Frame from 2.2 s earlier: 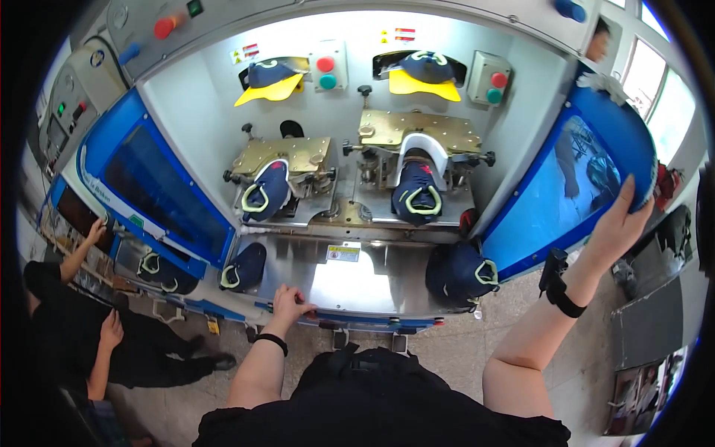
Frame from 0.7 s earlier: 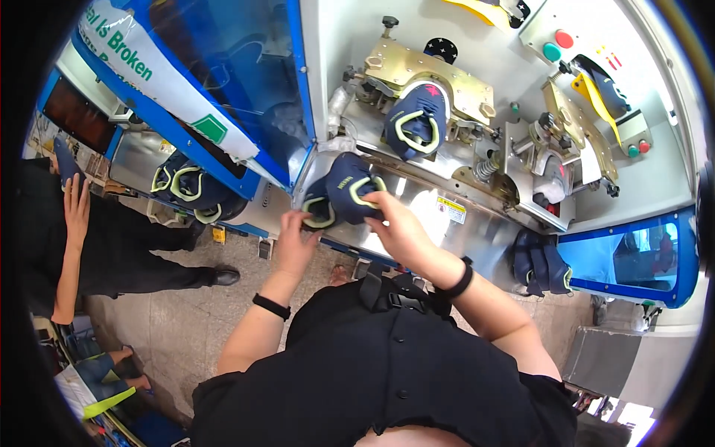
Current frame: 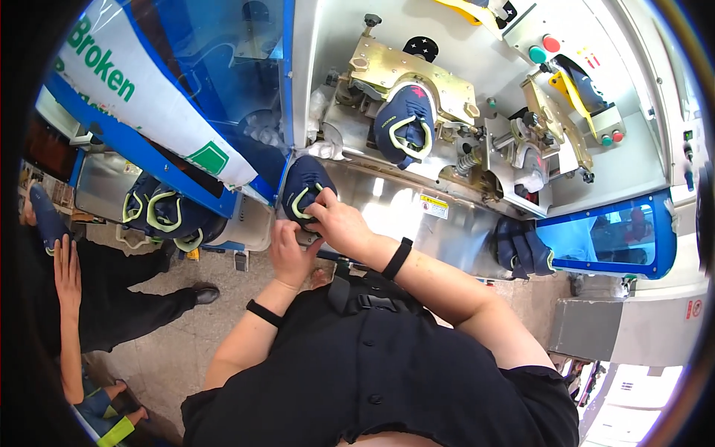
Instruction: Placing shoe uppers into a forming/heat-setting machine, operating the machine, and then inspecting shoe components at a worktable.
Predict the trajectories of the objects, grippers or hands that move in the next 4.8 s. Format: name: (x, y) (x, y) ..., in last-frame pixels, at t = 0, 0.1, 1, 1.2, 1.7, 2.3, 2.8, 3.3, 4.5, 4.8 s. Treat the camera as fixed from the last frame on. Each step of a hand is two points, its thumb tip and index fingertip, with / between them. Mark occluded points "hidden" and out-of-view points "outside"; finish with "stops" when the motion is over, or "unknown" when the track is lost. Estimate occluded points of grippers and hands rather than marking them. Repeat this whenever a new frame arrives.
navy shoe upper with green trim: (404, 124) (404, 124) (404, 124) (404, 124) (404, 124) (404, 124) (404, 124) (370, 197) (305, 191) (303, 188)
stack of navy shoe uppers: (299, 212) (299, 206) (293, 186) stops
left hand: (317, 238)/(301, 224) (319, 233)/(301, 212) (325, 213)/(322, 185) (326, 214)/(322, 187) (324, 215)/(323, 186) (325, 214)/(323, 187) (325, 215)/(323, 188) (348, 236)/(348, 214) (324, 223)/(311, 195) (320, 225)/(320, 204)
right hand: (314, 226)/(310, 211) (315, 228)/(311, 211) (402, 152)/(422, 144) (390, 169)/(404, 158) (389, 179)/(401, 156) (386, 273)/(380, 236) (390, 251)/(394, 218) (367, 217)/(392, 183) (362, 166)/(372, 142) (478, 34)/(492, 17)

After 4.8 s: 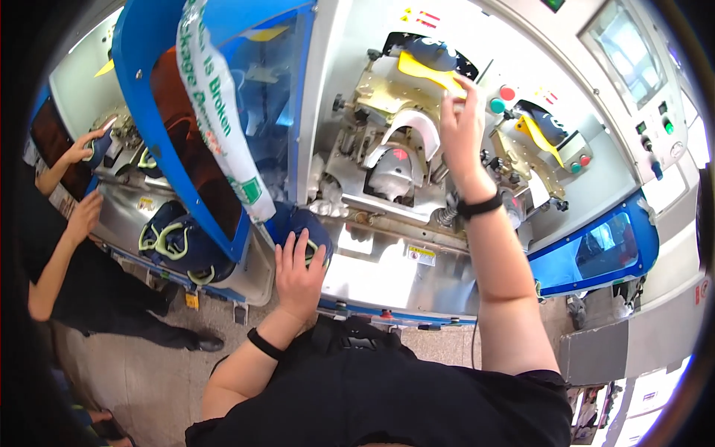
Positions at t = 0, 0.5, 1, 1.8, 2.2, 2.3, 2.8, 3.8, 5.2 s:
navy shoe upper with green trim: (431, 54) (422, 68) (394, 181) (396, 170) (397, 169) (397, 168) (394, 170) (399, 183) (399, 183)
navy shoe upper with green trim: (543, 124) (543, 124) (543, 124) (543, 124) (543, 124) (543, 124) (543, 124) (551, 125) (509, 222)
left hand: (321, 269)/(322, 248) (361, 264)/(361, 252) (377, 204)/(381, 206) (373, 190)/(379, 194) (373, 190)/(379, 193) (373, 190)/(379, 194) (375, 191)/(381, 201) (350, 200)/(358, 213) (505, 244)/(499, 248)
right hand: (447, 97)/(457, 82) (425, 73)/(436, 69) (386, 222)/(396, 208) (382, 196)/(388, 177) (381, 196)/(388, 176) (381, 195)/(388, 176) (378, 190)/(398, 166) (556, 121)/(562, 122) (520, 242)/(530, 227)

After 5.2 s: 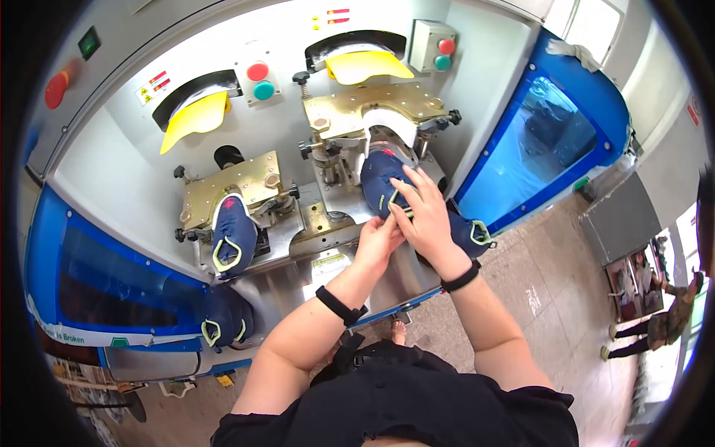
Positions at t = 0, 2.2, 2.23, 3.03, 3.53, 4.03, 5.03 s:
navy shoe upper with green trim: (384, 181) (383, 173) (384, 174) (390, 172) (394, 171) stops
left hand: (392, 209)/(395, 214) (381, 205)/(383, 210) (381, 205)/(382, 211) (364, 232)/(373, 242) (318, 314)/(313, 321) stops
right hand: (394, 206)/(398, 181) (377, 194)/(376, 179) (377, 194)/(376, 179) (376, 203)/(375, 182) stops

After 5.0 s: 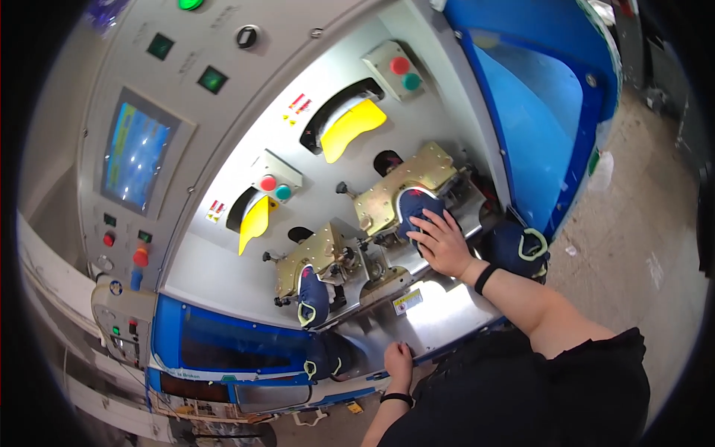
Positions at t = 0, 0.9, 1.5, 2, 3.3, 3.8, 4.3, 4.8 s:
navy shoe upper with green trim: (420, 213) (411, 213) (412, 212) (409, 209) (409, 217) (407, 224) stops
left hand: (404, 343)/(401, 350) (405, 343)/(402, 349) (236, 288)/(247, 265) (183, 261)/(196, 232) (218, 268)/(229, 231) (384, 338)/(386, 347) stops
right hand: (423, 246)/(413, 235) (428, 240)/(414, 232) (429, 240)/(415, 232) (429, 243)/(414, 233) (431, 248)/(416, 238) (395, 104)/(348, 123) (367, 53)/(317, 75) (354, 57)/(308, 81)

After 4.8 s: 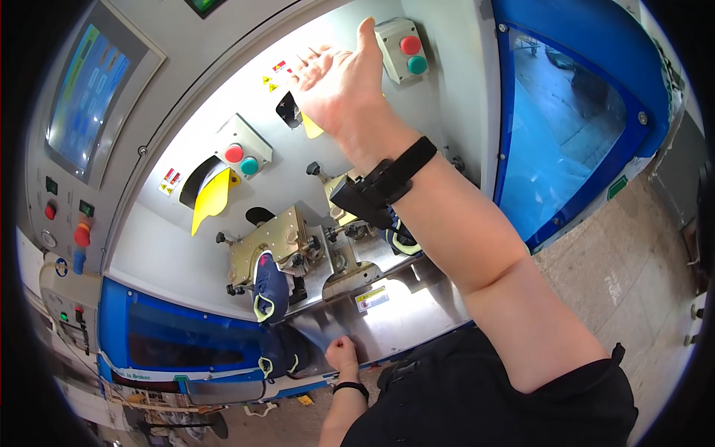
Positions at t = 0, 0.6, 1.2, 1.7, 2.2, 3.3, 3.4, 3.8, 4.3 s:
right hand: (371, 19)/(303, 39) (289, 25)/(288, 27) (287, 25)/(284, 27) (288, 22)/(285, 29) (286, 22)/(283, 30) (278, 38)/(271, 32) (281, 38)/(272, 32) (293, 34)/(297, 34) (312, 29)/(301, 20)

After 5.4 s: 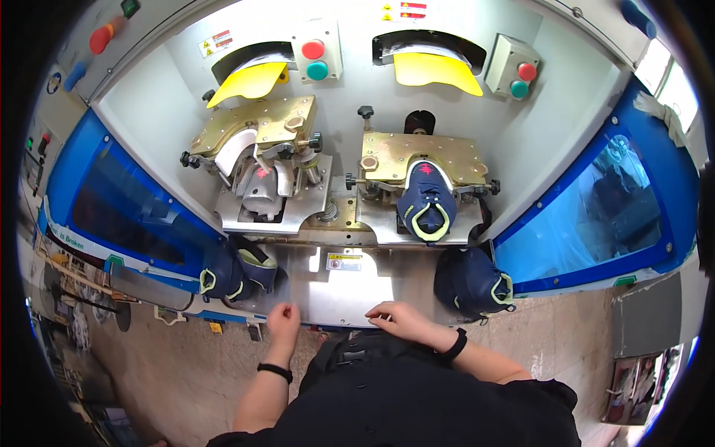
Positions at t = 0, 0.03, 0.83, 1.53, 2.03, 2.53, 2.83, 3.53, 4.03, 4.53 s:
navy shoe upper with green trim: (256, 264) (256, 264) (232, 265) hidden hidden hidden hidden hidden hidden hidden
navy shoe upper with green trim: (427, 201) (427, 201) (427, 201) (427, 201) (427, 201) (427, 201) (427, 201) (428, 232) (370, 278) (364, 299)
stack of navy shoe uppers: (226, 276) (226, 276) (233, 273) (232, 265) (250, 275) (277, 303) (310, 303) (342, 298) (323, 258) (337, 260)
left hand: (293, 304)/(290, 311) (289, 309)/(287, 316) (222, 295)/(208, 286) (204, 306)/(189, 282) (211, 297)/(207, 282) (227, 303)/(230, 297) (269, 291)/(281, 293) (331, 279)/(347, 289) (325, 267)/(326, 267) (344, 278)/(343, 275)
right hand: (371, 322)/(368, 316) (370, 321)/(368, 316) (264, 283)/(268, 264) (230, 276)/(220, 284) (258, 265)/(261, 276) (274, 288)/(274, 292) (318, 298)/(312, 300) (425, 267)/(448, 257) (389, 317)/(413, 282) (386, 327)/(401, 299)

